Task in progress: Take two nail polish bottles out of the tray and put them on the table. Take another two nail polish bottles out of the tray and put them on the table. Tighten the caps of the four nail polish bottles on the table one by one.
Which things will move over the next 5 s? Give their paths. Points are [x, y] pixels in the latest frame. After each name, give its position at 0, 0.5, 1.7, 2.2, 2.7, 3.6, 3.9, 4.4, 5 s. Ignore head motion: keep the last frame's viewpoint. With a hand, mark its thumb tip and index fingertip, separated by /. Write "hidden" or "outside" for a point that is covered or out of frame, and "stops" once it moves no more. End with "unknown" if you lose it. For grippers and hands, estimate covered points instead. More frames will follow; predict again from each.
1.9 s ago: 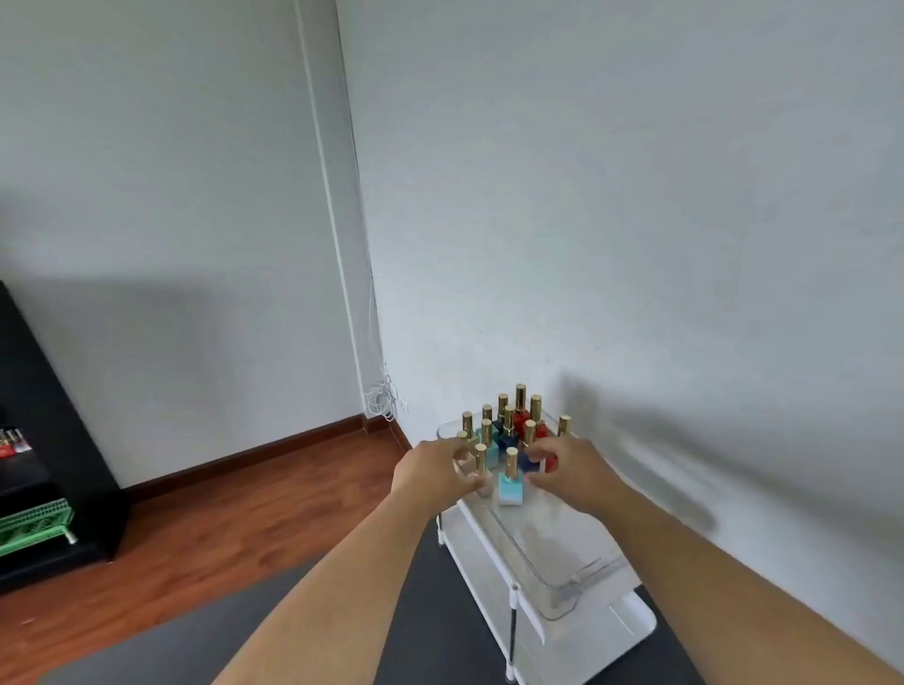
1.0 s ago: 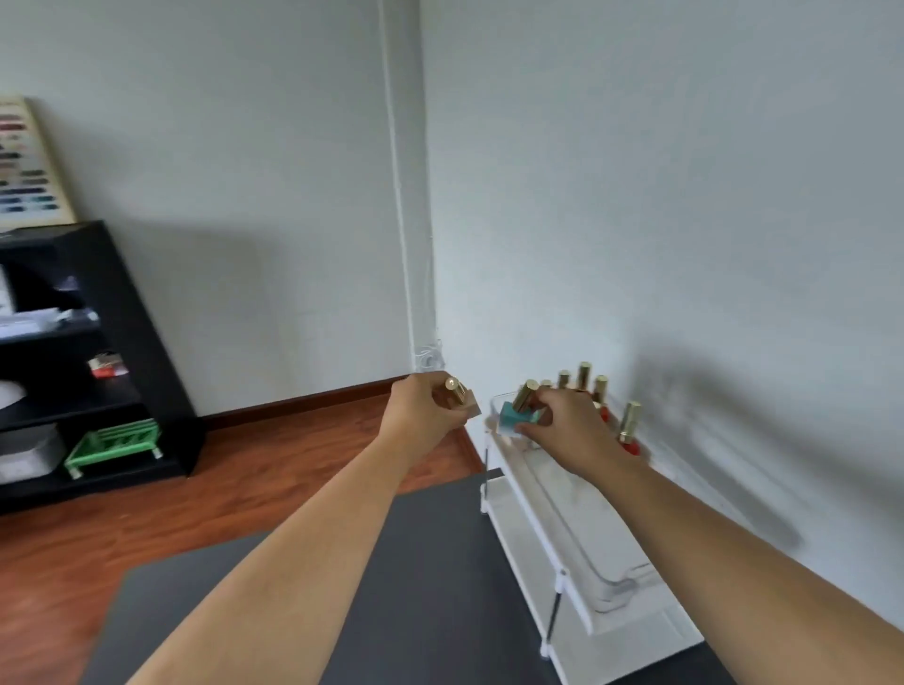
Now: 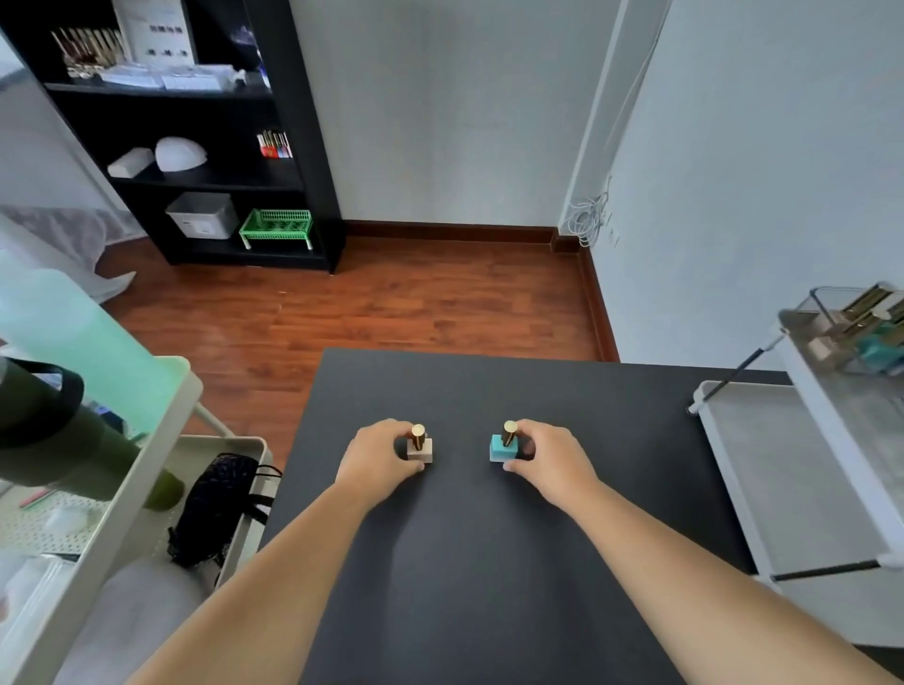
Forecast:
dark blue nail polish bottle with gold cap: outside outside outside [881, 304] [569, 453] [557, 484] stops
red nail polish bottle with gold cap: outside outside outside outside [641, 441] [621, 482] stops
left hand: [420, 464]/[423, 443] [521, 355]/[524, 300] outside [903, 333]/outside [572, 468]/[575, 456] [476, 496]/[472, 482] [413, 478]/[398, 441] [411, 463]/[412, 451] [409, 464]/[410, 455]
right hand: [506, 462]/[502, 433] [629, 347]/[628, 302] outside outside [636, 457]/[639, 429] [565, 409]/[559, 390] [429, 449]/[410, 421] [404, 440]/[412, 430] [395, 445]/[406, 425]

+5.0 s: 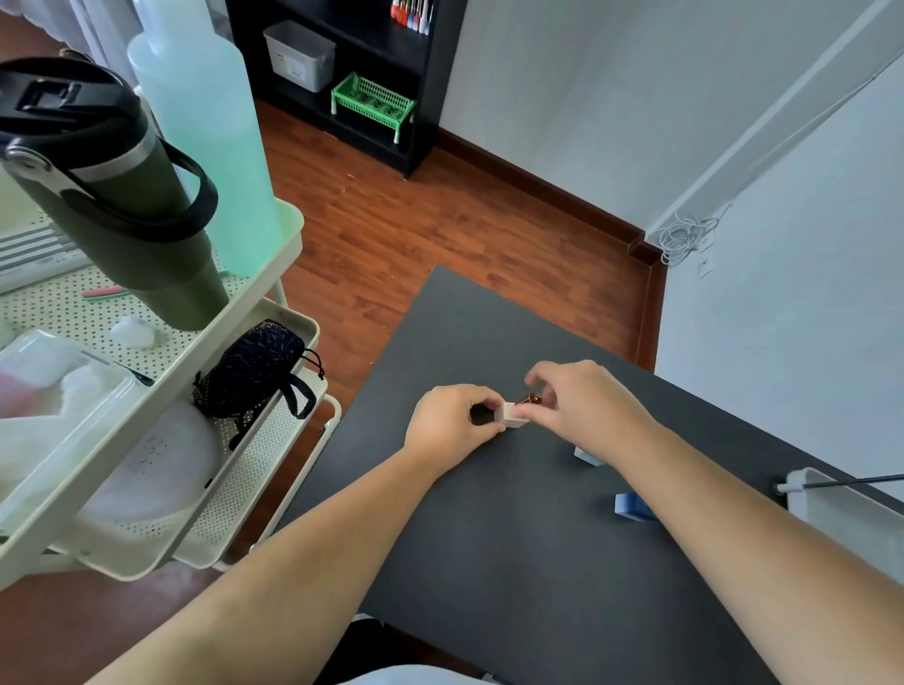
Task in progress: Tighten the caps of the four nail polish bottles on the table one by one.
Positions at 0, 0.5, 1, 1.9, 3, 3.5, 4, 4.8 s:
left hand: [500, 425]/[504, 416] [498, 424]/[501, 415] [498, 424]/[503, 415] [497, 422]/[503, 413] [589, 464]/[594, 427] [585, 457]/[588, 436] stops
right hand: [511, 405]/[522, 387] [527, 399]/[524, 392] [510, 396]/[543, 395] [526, 401]/[518, 393] [635, 441]/[605, 427] [620, 442]/[618, 429] [616, 445]/[609, 422] [620, 443]/[617, 426]

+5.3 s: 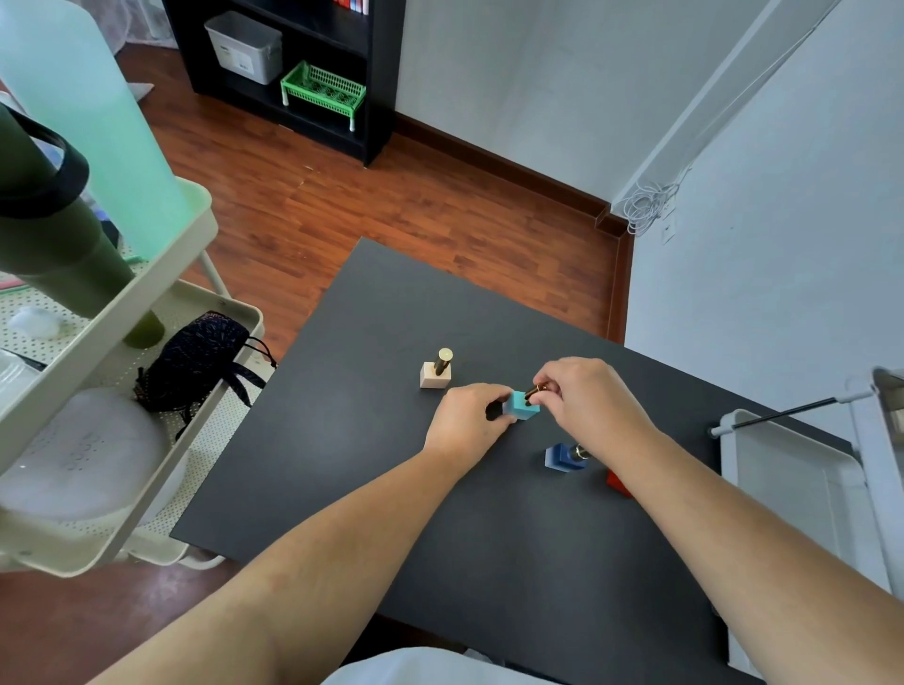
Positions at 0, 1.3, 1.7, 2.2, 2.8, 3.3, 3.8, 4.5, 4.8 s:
red nail polish bottle with gold cap: [616, 483] [616, 483] [616, 483] [616, 483] [616, 483] [616, 483] [616, 483] [634, 482] [631, 485]
left hand: [511, 412]/[515, 389] [554, 468]/[560, 443] [554, 468]/[559, 443] [554, 466]/[561, 442] [554, 465]/[560, 441] [548, 457]/[548, 426] [614, 522]/[608, 469] [624, 492]/[627, 468] [620, 495]/[627, 473]
right hand: [531, 391]/[533, 379] [593, 450]/[588, 438] [582, 444]/[598, 442] [583, 446]/[595, 444] [587, 448]/[583, 437] [579, 447]/[575, 414] [692, 484]/[679, 460] [684, 475]/[667, 461] [687, 482]/[665, 470]

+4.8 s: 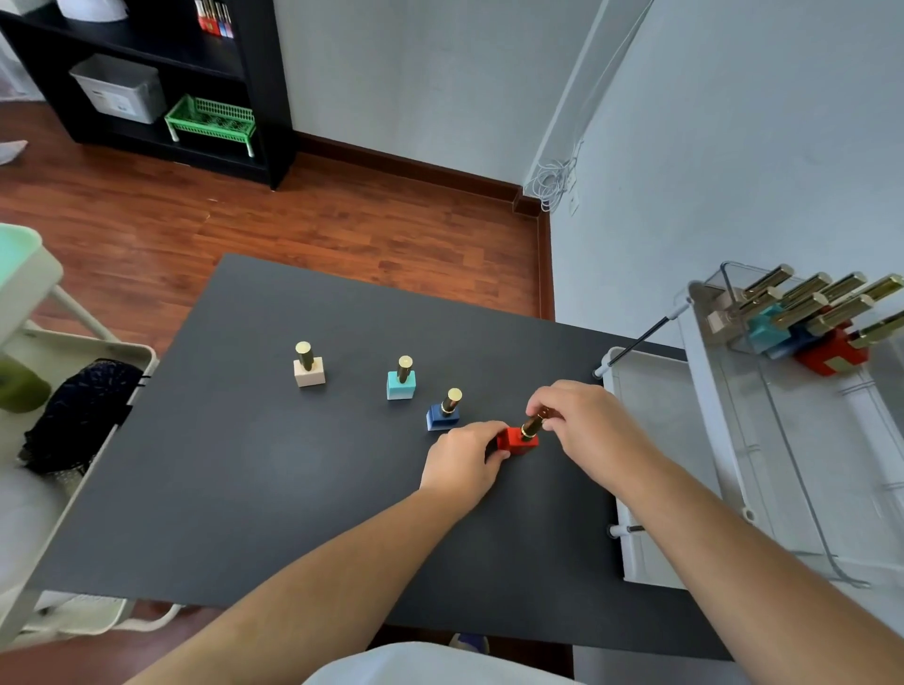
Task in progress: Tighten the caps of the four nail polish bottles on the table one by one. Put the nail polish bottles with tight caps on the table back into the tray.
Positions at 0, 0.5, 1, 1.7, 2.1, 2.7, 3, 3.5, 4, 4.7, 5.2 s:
dark blue nail polish bottle with gold cap: [445, 414] [445, 414] [445, 414] [445, 414] [445, 414] [445, 414] [445, 414] [446, 412] [615, 234] [820, 373] [832, 375]
red nail polish bottle with gold cap: [520, 436] [514, 437] [516, 437] [515, 438] [515, 436] [511, 435] [514, 436] [515, 433] [716, 275] [867, 388] [893, 401]
left hand: [507, 447]/[513, 426] [503, 447]/[508, 424] [503, 448]/[510, 426] [502, 448]/[507, 424] [502, 446]/[508, 425] [501, 452]/[498, 412] [439, 463]/[429, 432] [454, 427]/[453, 413] [632, 266]/[624, 231] [837, 386]/[805, 378] [835, 369]/[820, 337]
right hand: [549, 419]/[531, 413] [522, 418]/[547, 419] [533, 424]/[532, 415] [523, 427]/[533, 414] [531, 426]/[528, 416] [522, 434]/[525, 397] [535, 455]/[538, 420] [507, 442]/[516, 421] [690, 292]/[704, 269] [856, 399]/[865, 366] [901, 388]/outside

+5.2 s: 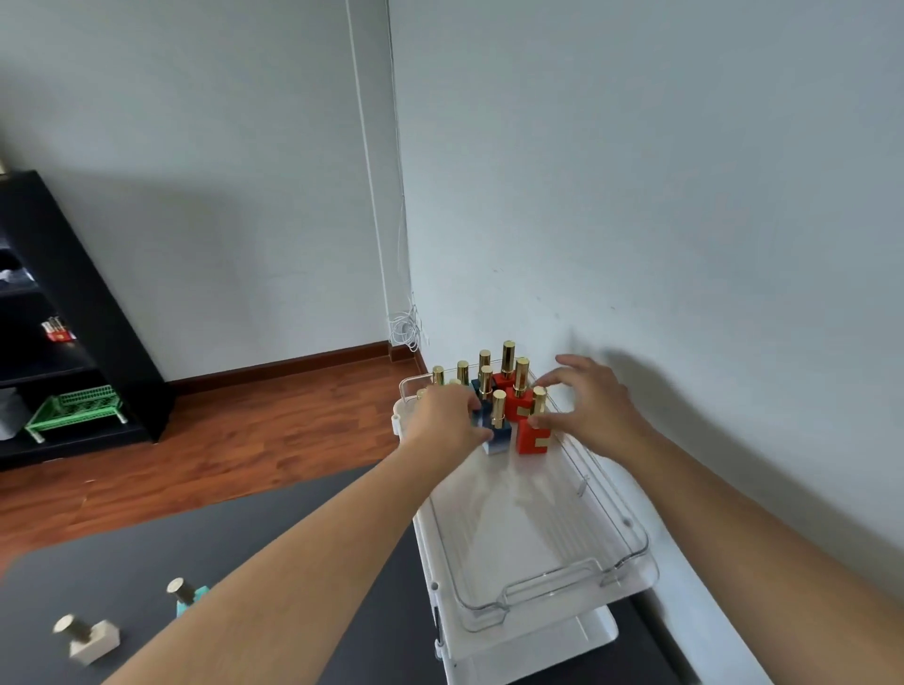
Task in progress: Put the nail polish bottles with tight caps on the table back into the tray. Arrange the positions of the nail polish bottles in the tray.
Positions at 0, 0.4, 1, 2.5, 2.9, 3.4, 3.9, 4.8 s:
beige nail polish bottle with gold cap: [89, 640] [89, 640] [89, 640] [419, 405] [440, 439] [441, 441] [439, 449] [439, 449]
turquoise nail polish bottle with gold cap: [188, 596] [188, 596] [189, 605] [469, 399] [471, 441] stops
left hand: [487, 425]/[476, 405] [247, 449]/[236, 419] [89, 677]/[85, 636] [431, 422]/[419, 416] [438, 449]/[444, 425] [436, 449]/[438, 431] [435, 430]/[430, 410] [492, 373]/[486, 365]
right hand: [524, 420]/[534, 384] [293, 451]/[295, 431] [175, 638]/[184, 589] [465, 423]/[469, 403] [460, 452]/[464, 436] [463, 452]/[464, 424] [471, 428]/[474, 389] [515, 375]/[516, 363]

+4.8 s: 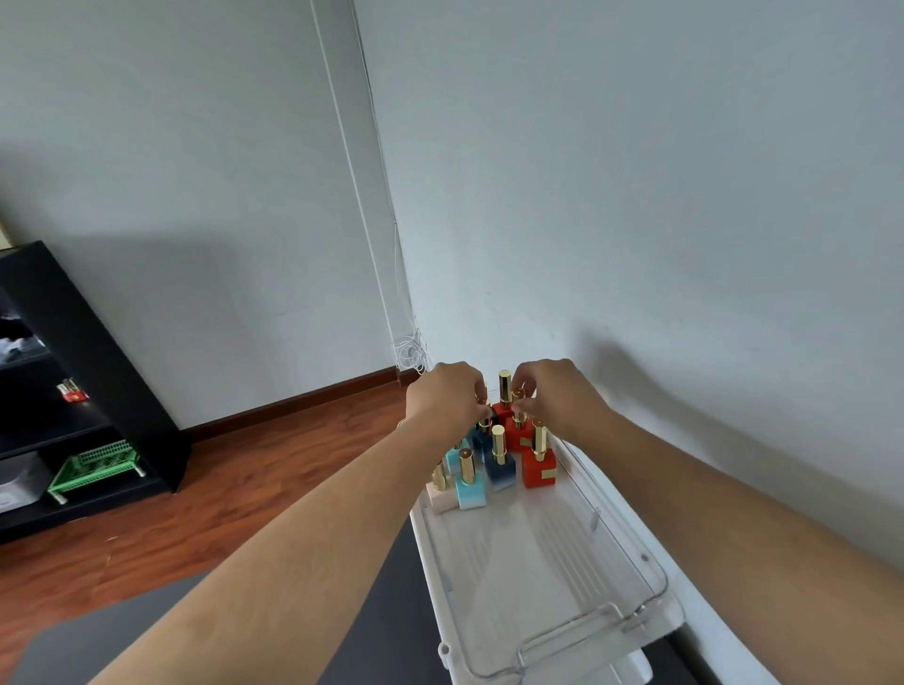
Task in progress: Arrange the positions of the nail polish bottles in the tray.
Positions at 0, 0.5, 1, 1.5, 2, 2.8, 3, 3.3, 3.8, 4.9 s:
beige nail polish bottle with gold cap: [442, 493] [442, 493] [442, 493] [442, 493] [442, 493] [442, 493] [442, 493] [442, 493] [442, 493] [450, 469]
turquoise nail polish bottle with gold cap: [470, 484] [470, 484] [470, 484] [470, 484] [470, 484] [470, 484] [470, 484] [470, 484] [470, 484] [474, 458]
red nail polish bottle with gold cap: [538, 462] [538, 462] [538, 462] [537, 457] [529, 442] [517, 454] [517, 454] [517, 454] [517, 454] hidden
beige nail polish bottle with gold cap: hidden hidden hidden hidden hidden [421, 464] [421, 461] [431, 451] [436, 442] hidden
left hand: [489, 406]/[482, 398] [490, 400]/[486, 390] [501, 435]/[492, 414] [498, 428]/[499, 419] [498, 415]/[498, 409] [424, 444]/[420, 428] [424, 437]/[422, 426] [440, 429]/[434, 420] [432, 418]/[427, 407] [446, 438]/[446, 427]
right hand: [513, 406]/[513, 392] [510, 398]/[507, 379] [520, 423]/[524, 407] [532, 430]/[523, 415] [524, 416]/[515, 401] [446, 420]/[442, 408] [445, 423]/[440, 412] [453, 413]/[448, 402] [463, 391]/[461, 382] [469, 429]/[457, 421]

